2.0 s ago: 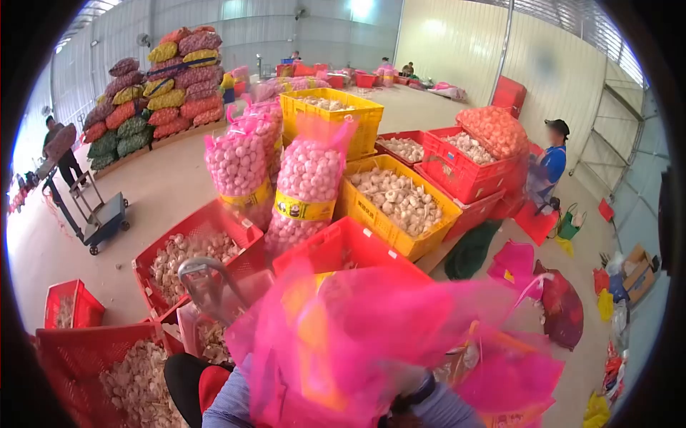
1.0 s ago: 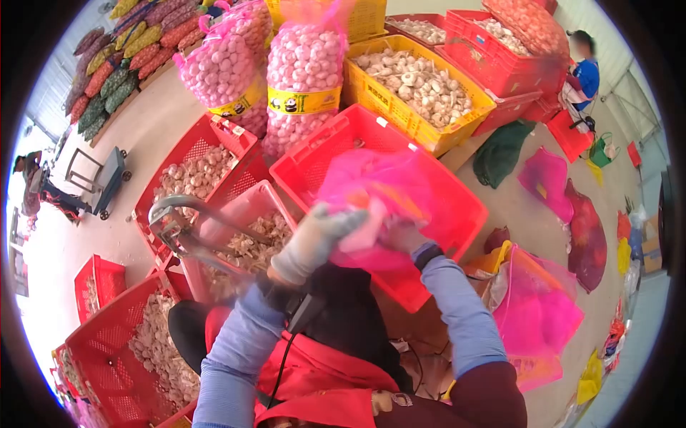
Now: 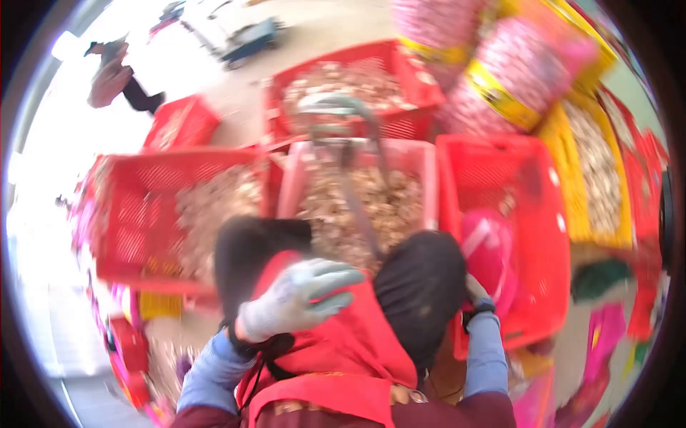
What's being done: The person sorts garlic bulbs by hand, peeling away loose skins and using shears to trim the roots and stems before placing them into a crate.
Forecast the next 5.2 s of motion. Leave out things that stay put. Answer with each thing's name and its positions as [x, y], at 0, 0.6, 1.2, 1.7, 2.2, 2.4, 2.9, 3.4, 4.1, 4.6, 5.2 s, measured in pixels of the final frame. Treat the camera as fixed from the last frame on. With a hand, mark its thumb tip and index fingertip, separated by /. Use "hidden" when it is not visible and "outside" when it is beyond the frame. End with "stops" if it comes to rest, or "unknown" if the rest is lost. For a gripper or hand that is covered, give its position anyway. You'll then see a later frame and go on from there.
white garlic bulb: hidden hidden hidden hidden [197, 217] [235, 222] [305, 229] [489, 161] [480, 141] hidden hidden
left hand: [346, 299]/[358, 281] [139, 261]/[141, 250] [226, 213]/[227, 212] [236, 215]/[233, 212] [191, 229]/[197, 200] [212, 216]/[241, 204] [255, 221]/[279, 238] [249, 230]/[253, 218] [252, 220]/[255, 210] [259, 191]/[261, 182] [267, 186]/[266, 179]
right hand: [456, 273]/[453, 265] [488, 285]/[487, 284] [427, 253]/[427, 235] [264, 305]/[251, 291] [295, 255]/[292, 243] [326, 247]/[326, 225] [314, 235]/[310, 214] [504, 171]/[492, 161] [490, 139]/[484, 137] unknown

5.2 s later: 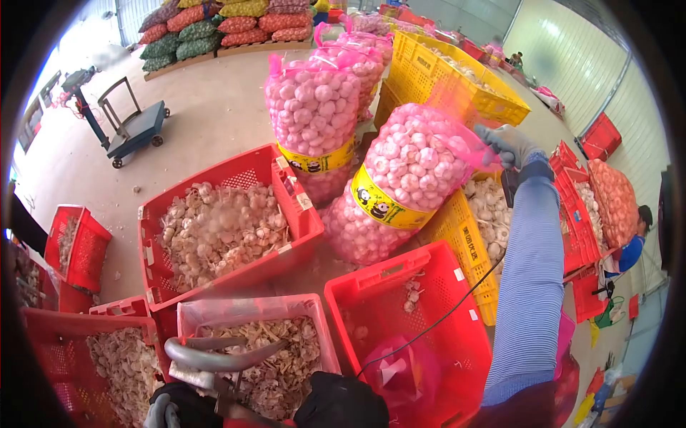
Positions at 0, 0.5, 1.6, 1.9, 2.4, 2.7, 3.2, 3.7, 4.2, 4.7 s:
metal lever shears: [214, 369] [214, 369] [232, 354] [217, 369] [217, 369] [217, 369] [217, 369] [217, 369] [217, 369] [223, 366]
white garlic bulb: hidden hidden [108, 397] outside outside outside [544, 79] hidden hidden hidden
left hand: [169, 404]/[164, 394] [106, 399]/[109, 392] [100, 399]/[101, 384] outside outside/[138, 416] [145, 405]/[128, 380] [140, 387]/[139, 383] [137, 400]/[130, 391] [130, 395]/[119, 382] [123, 370]/[116, 358]
right hand: [478, 130]/[484, 148] [321, 394]/[312, 359] [263, 417]/[269, 401] outside outside outside/[298, 424] [530, 76]/[541, 78] [483, 141]/[479, 151] [452, 186]/[457, 166] [260, 418]/[261, 405]

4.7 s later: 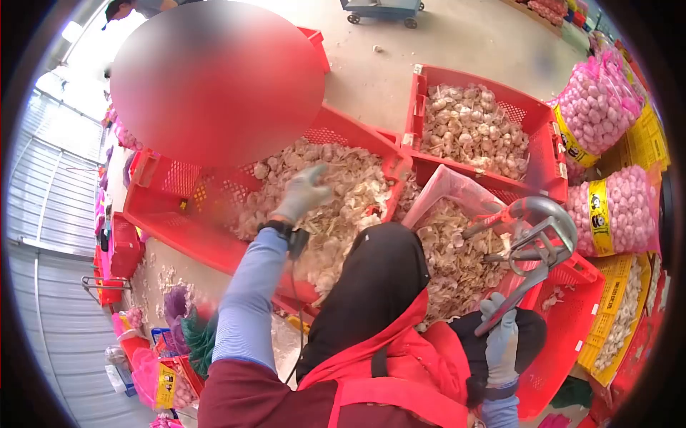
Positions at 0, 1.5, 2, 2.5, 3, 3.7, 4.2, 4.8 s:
metal lever shears: [531, 246] [528, 246] [531, 237] [531, 237] [531, 237] [531, 237] [544, 256] [530, 237]
garlic bulb with stem: hidden [311, 195] [425, 307] [469, 305] [507, 321] [464, 291] [484, 268] [461, 291]
left hand: [330, 183]/[325, 168] [323, 211]/[322, 186] [407, 315]/[420, 302] [454, 305]/[460, 298] [472, 295]/[472, 263] [465, 307]/[477, 280] [481, 287]/[493, 260] [460, 316]/[470, 282]
right hand: [516, 307]/[496, 297] [513, 312]/[507, 296] [412, 330]/[443, 293] [487, 333]/[492, 307] [511, 327]/[503, 309] [503, 321]/[519, 307] [517, 349]/[506, 326] [472, 333]/[506, 303]

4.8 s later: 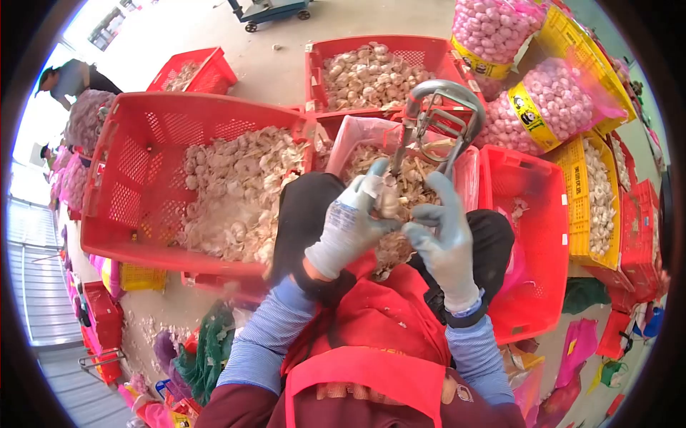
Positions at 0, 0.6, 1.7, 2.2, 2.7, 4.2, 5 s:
garlic bulb with stem: [384, 195] [390, 218] hidden hidden hidden hidden hidden
garlic bulb with stem: hidden hidden hidden [320, 197] [410, 210] [402, 186] hidden
left hand: [396, 222]/[387, 182] [380, 214]/[385, 197] [247, 210]/[247, 211] [294, 203]/[305, 199] [409, 235]/[407, 189] [397, 179]/[407, 187] [259, 211]/[260, 203]
right hand: [410, 225]/[432, 183] [403, 228]/[389, 204] [427, 221]/[416, 215] [351, 234]/[362, 183] [401, 229]/[421, 179] [444, 222]/[443, 203] [438, 220]/[439, 206]

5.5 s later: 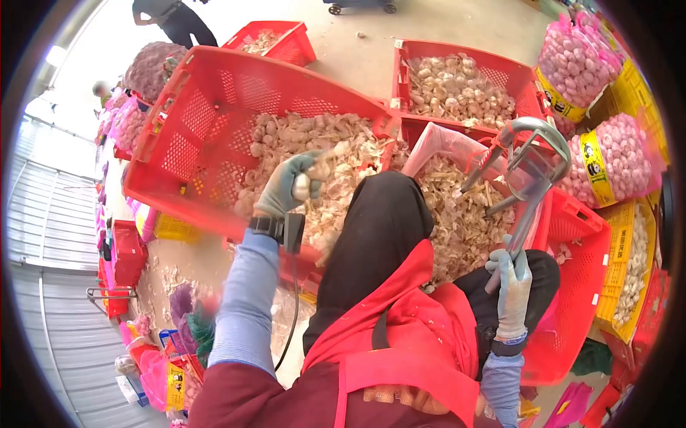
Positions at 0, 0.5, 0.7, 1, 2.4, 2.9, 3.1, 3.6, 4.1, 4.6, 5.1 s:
garlic bulb with stem: [319, 169] [425, 184] [436, 178] hidden [391, 26] stops
small garlic bulb: [302, 187] [427, 219] [443, 210] hidden [299, 201] [394, 253] [429, 284] [434, 241] [446, 171] [492, 249] hidden
garlic bulb with stem: hidden hidden hidden hidden [322, 178] [426, 228] [460, 246] [449, 211] [465, 125] hidden hidden
left hand: [315, 160]/[329, 161] [452, 202]/[453, 173] [464, 169]/[465, 175] [379, 116]/[378, 117] [305, 175]/[314, 175] [423, 229]/[430, 219] [469, 259]/[471, 243] [436, 190]/[467, 212] [474, 145]/[459, 88] [474, 202]/[494, 204] [379, 176]/[383, 165]
right hand: [506, 252]/[505, 240] [521, 268]/[514, 252] [522, 269]/[515, 252] [510, 266]/[508, 249] [506, 255]/[521, 238] [429, 259]/[461, 210] [481, 238]/[478, 233] [514, 251]/[534, 229] [506, 261]/[518, 240] [475, 267]/[505, 239] [573, 308]/[574, 304]

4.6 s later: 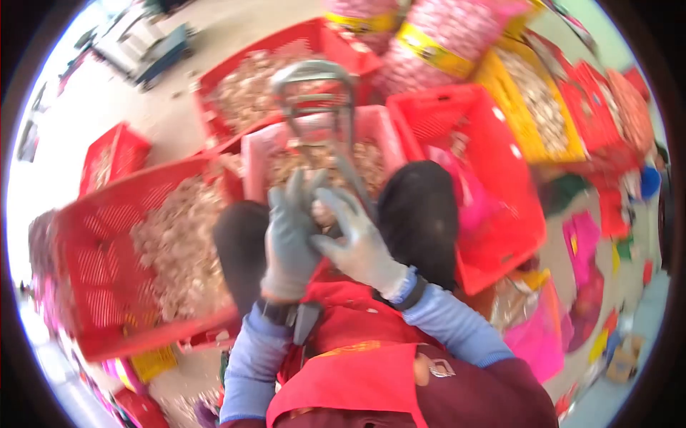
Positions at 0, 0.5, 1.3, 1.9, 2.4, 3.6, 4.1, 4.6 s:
metal lever shears: [319, 116] [319, 116] [319, 116] [319, 118] [320, 122] [293, 123] stops
garlic bulb with loose skin: hidden hidden hidden hidden hidden [249, 222] [285, 231] [321, 218]
left hand: [267, 192]/[303, 171] [200, 228]/[205, 214] [211, 268]/[192, 265] [207, 273]/[196, 270] [195, 271]/[188, 273] [251, 245]/[241, 198] [297, 255]/[282, 209] [270, 251]/[253, 205]
right hand: [321, 238]/[326, 195] [488, 181]/[488, 176] [339, 200]/[355, 169] [348, 199]/[350, 196] [348, 199]/[348, 189] [322, 233]/[315, 197] [331, 208]/[326, 179] [321, 235]/[335, 196]

